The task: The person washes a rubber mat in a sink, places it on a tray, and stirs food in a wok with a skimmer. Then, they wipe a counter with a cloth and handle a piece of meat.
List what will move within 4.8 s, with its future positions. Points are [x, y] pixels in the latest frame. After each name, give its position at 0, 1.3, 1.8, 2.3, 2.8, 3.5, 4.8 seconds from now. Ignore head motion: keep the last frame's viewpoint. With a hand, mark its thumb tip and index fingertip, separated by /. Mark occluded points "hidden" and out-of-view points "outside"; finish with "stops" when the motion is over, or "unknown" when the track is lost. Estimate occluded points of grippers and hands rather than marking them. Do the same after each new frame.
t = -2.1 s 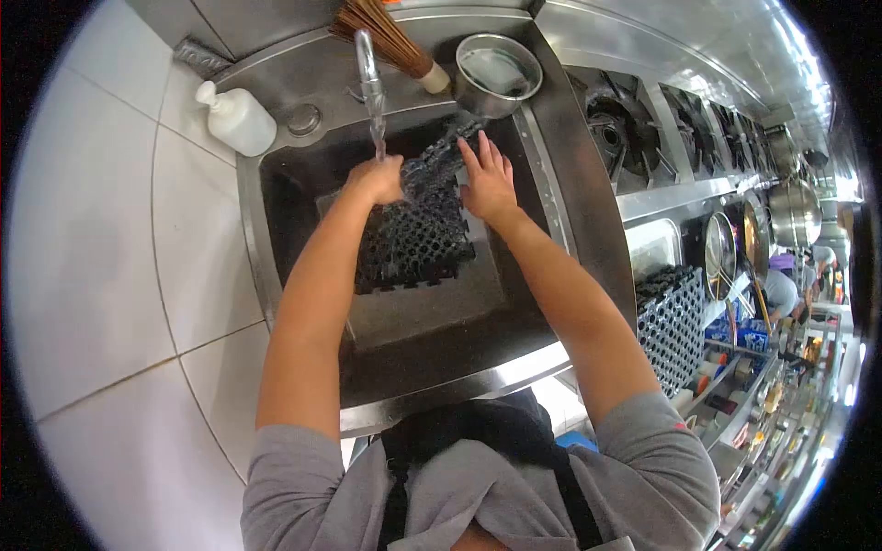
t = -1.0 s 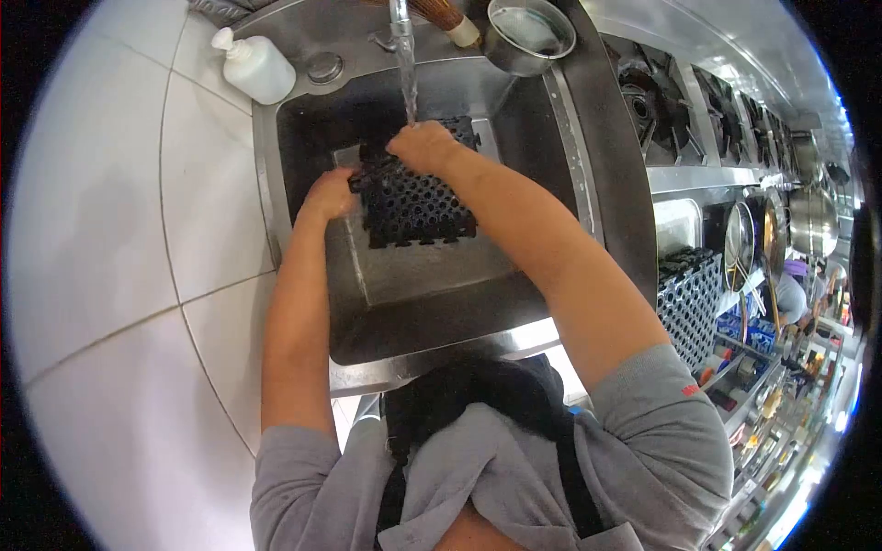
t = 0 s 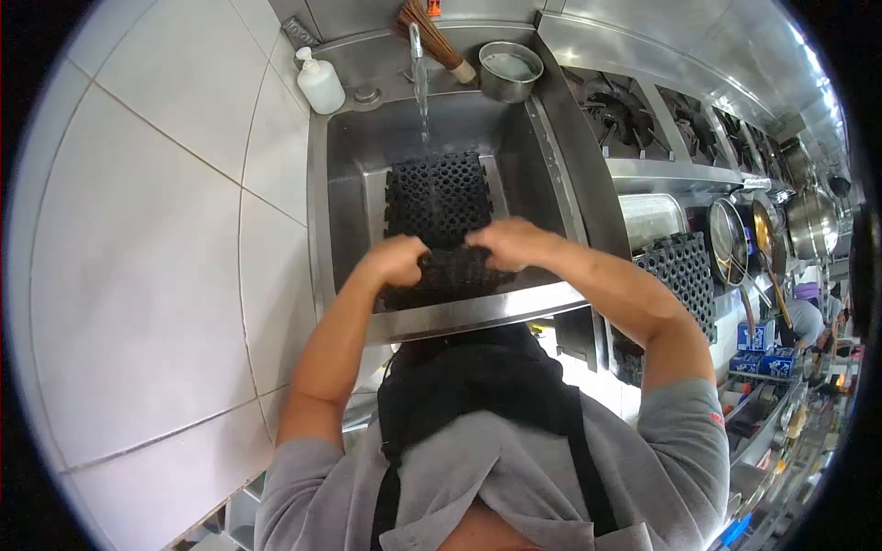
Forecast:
black perforated rubber mat: [448, 273] [438, 225] [693, 234] [683, 309] [677, 294] stops
black perforated rubber mat: [438, 198] [438, 198] [438, 198] [438, 198] [438, 198] [440, 206] [438, 157]
left hand: [410, 273]/[424, 262] [377, 233]/[365, 242] [657, 188]/[651, 161] [675, 267]/[670, 243] [528, 85]/[531, 96] [407, 203]/[385, 218] [428, 159]/[427, 138]
right hand: [494, 260]/[476, 247] [502, 230]/[501, 201] [727, 312]/[732, 299] [685, 366]/[688, 369] [704, 350]/[721, 351] [537, 271]/[544, 256] [542, 270]/[549, 267]

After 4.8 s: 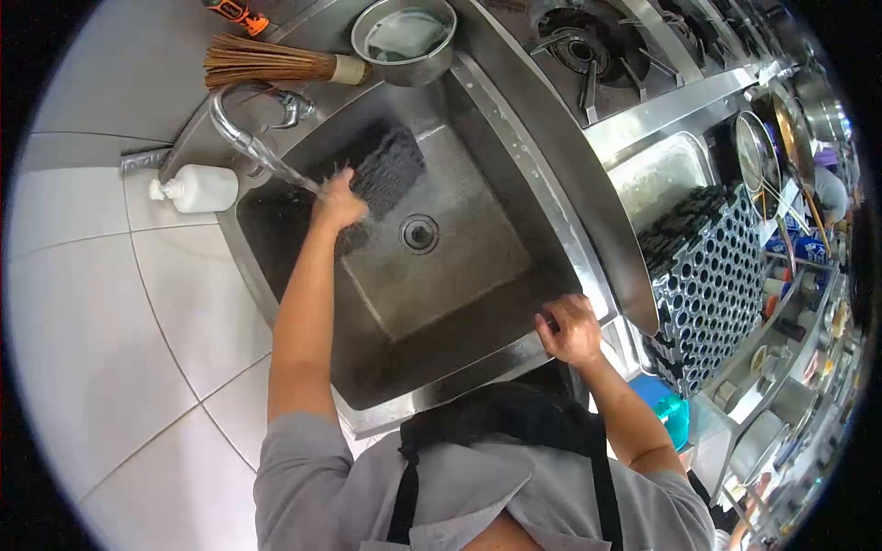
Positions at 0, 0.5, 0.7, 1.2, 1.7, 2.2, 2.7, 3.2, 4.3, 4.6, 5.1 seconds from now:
black perforated rubber mat: [375, 182] [368, 190] [354, 207] [344, 208] [369, 216] [369, 221] [382, 208] [386, 205] [385, 211] [407, 194] [409, 199]
left hand: [361, 202]/[348, 172] [364, 211]/[347, 173] [356, 222]/[340, 202] [342, 216]/[342, 201] [356, 212]/[350, 195] [350, 228]/[342, 199] [374, 211]/[375, 183] [362, 221]/[343, 198] [362, 236]/[348, 217] [374, 207]/[358, 185] [372, 217]/[355, 195]
right hand: [541, 317]/[550, 310] [540, 317]/[547, 311] [483, 298]/[479, 274] [391, 227]/[365, 179] [396, 224]/[373, 170] [397, 246]/[371, 199] [404, 175]/[387, 151] [417, 178]/[407, 153] [400, 218]/[388, 186] [421, 188]/[419, 175] [426, 201]/[425, 178]

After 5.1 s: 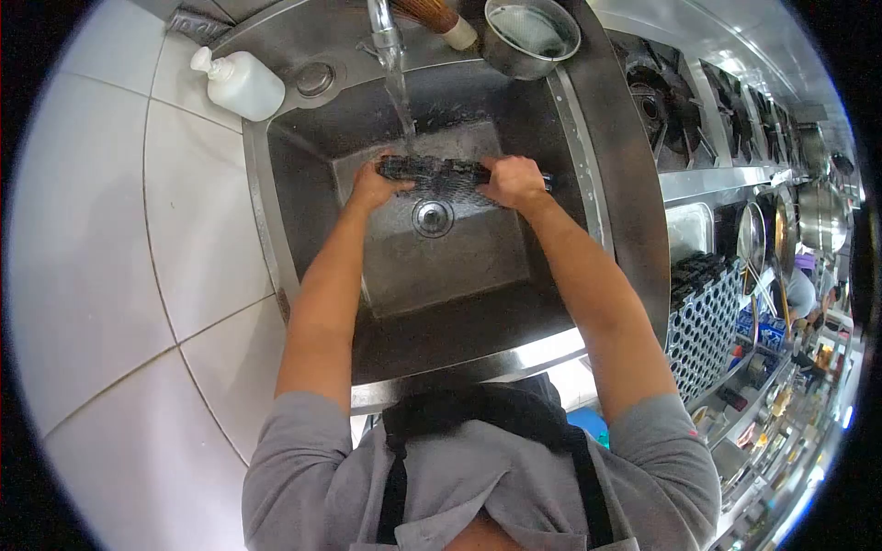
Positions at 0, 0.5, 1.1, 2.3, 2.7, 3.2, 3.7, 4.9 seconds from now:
black perforated rubber mat: [452, 179] [403, 164] [413, 158] [430, 153] [412, 160] [417, 162] [426, 160] [417, 157]
left hand: [410, 184]/[396, 157] [454, 167]/[459, 145] [399, 180]/[392, 157] [416, 169]/[401, 153] [379, 186]/[373, 153] [379, 186]/[378, 154] [388, 186]/[369, 164] [440, 152]/[440, 125]
right hand: [484, 187]/[487, 164] [484, 163]/[491, 114] [426, 152]/[420, 117] [476, 196]/[479, 141] [436, 192]/[426, 134] [432, 211]/[420, 177] [429, 176]/[422, 146] [455, 161]/[457, 121]

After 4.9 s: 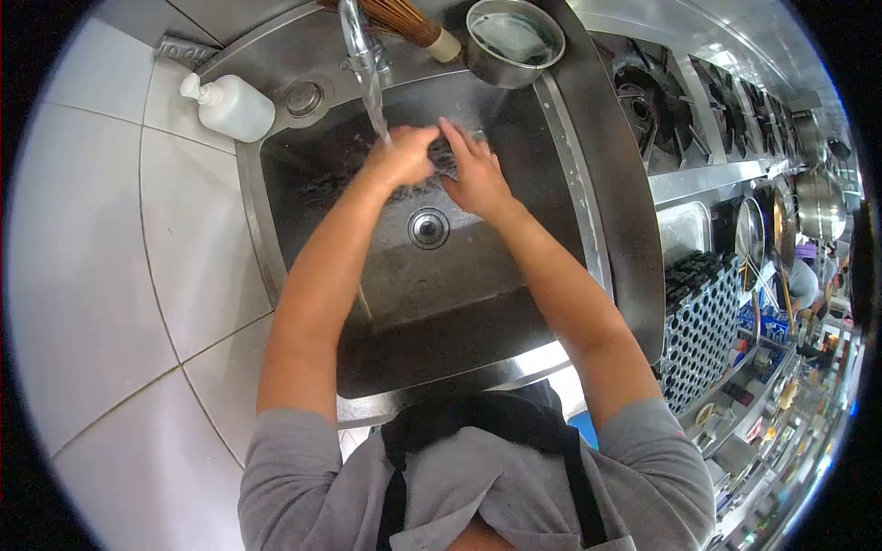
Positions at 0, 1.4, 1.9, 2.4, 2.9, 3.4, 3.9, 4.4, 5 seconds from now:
black perforated rubber mat: [407, 172] [394, 175] [384, 178] [406, 169] [426, 159] [412, 156] [415, 168] [410, 207] [443, 234]
left hand: [429, 166]/[428, 140] [390, 179]/[379, 162] [356, 192]/[356, 177] [387, 177]/[391, 163] [379, 189]/[387, 157] [367, 196]/[370, 170] [372, 204]/[378, 181] [373, 237]/[378, 218] [372, 288]/[375, 266]
right hand: [444, 175]/[444, 135] [425, 209]/[424, 158] [407, 219]/[391, 163] [431, 157]/[418, 139] [464, 152]/[449, 136] [426, 216]/[397, 167] [439, 209]/[426, 172] [425, 208]/[416, 197] [538, 254]/[529, 200]

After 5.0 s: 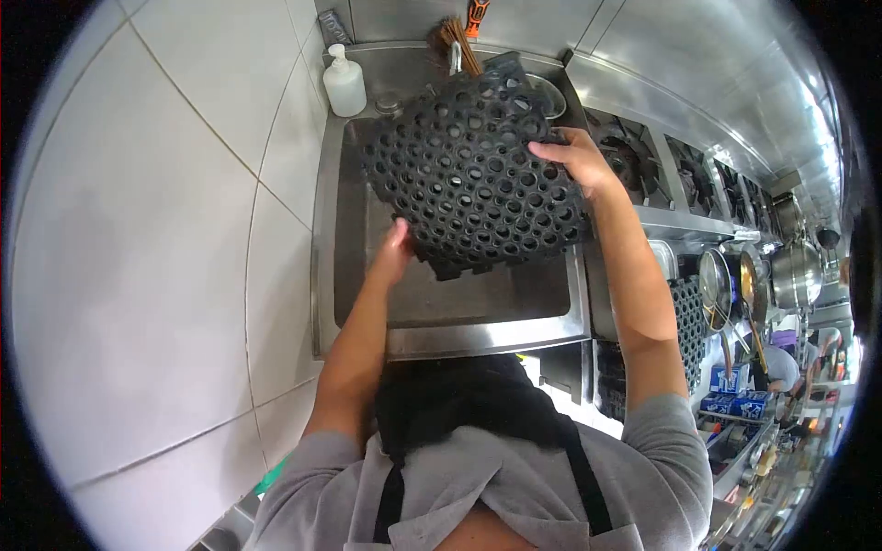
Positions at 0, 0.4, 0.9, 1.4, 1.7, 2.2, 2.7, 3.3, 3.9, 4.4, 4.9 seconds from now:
black perforated rubber mat: [475, 172] [487, 206] [471, 237] [557, 232] [701, 327] [678, 352] [666, 350] stops
left hand: [406, 225]/[409, 218] [428, 218]/[419, 208] [417, 238]/[405, 233] [483, 188]/[468, 178] [705, 275]/[697, 266] [682, 308]/[667, 290] [629, 279]/[624, 260] [484, 359]/[477, 337] [483, 349]/[473, 331] [466, 313]/[457, 305] [431, 118]/[433, 126]
right hand: [532, 146]/[529, 140] [549, 186]/[554, 178] [519, 226]/[539, 219] [621, 235]/[620, 238] [729, 373]/[719, 370] [695, 394]/[683, 404] [688, 392]/[685, 394] [687, 394]/[678, 387] [686, 396]/[678, 395] [686, 397]/[683, 398] [689, 397]/[685, 397]

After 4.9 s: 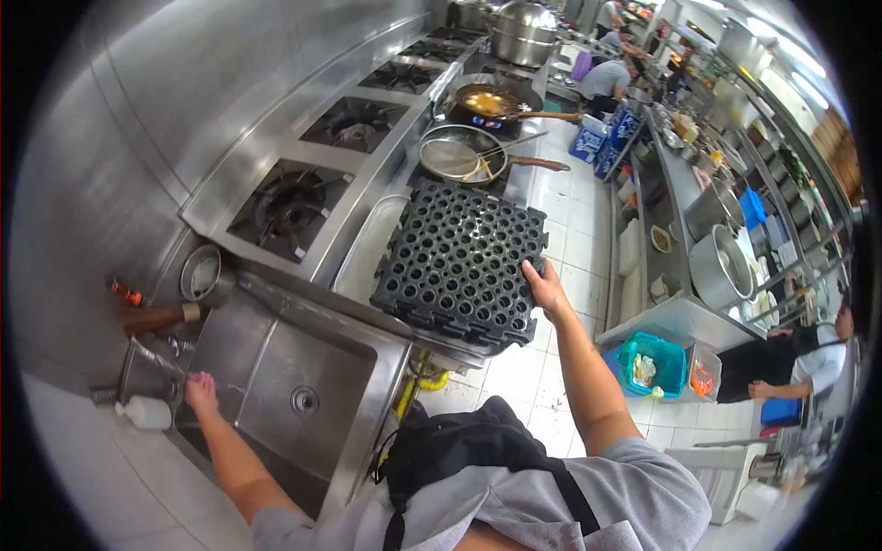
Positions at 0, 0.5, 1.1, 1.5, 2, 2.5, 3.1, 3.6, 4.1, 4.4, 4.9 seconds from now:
black perforated rubber mat: [463, 262] [469, 259] [461, 268] [462, 267] [464, 266] [451, 272] [467, 281] [480, 285] [497, 285] [500, 278] [558, 268]
rectangular metal tray: [372, 248] [372, 248] [414, 296] [432, 296] [452, 295] [418, 293] [369, 273] [381, 294] [406, 294] [397, 303] [443, 290]
left hand: [189, 370]/[197, 370] [168, 331]/[167, 334] [263, 348]/[234, 337] unknown
right hand: [524, 260]/[529, 256] [524, 260]/[530, 260] [528, 311]/[503, 320] unknown

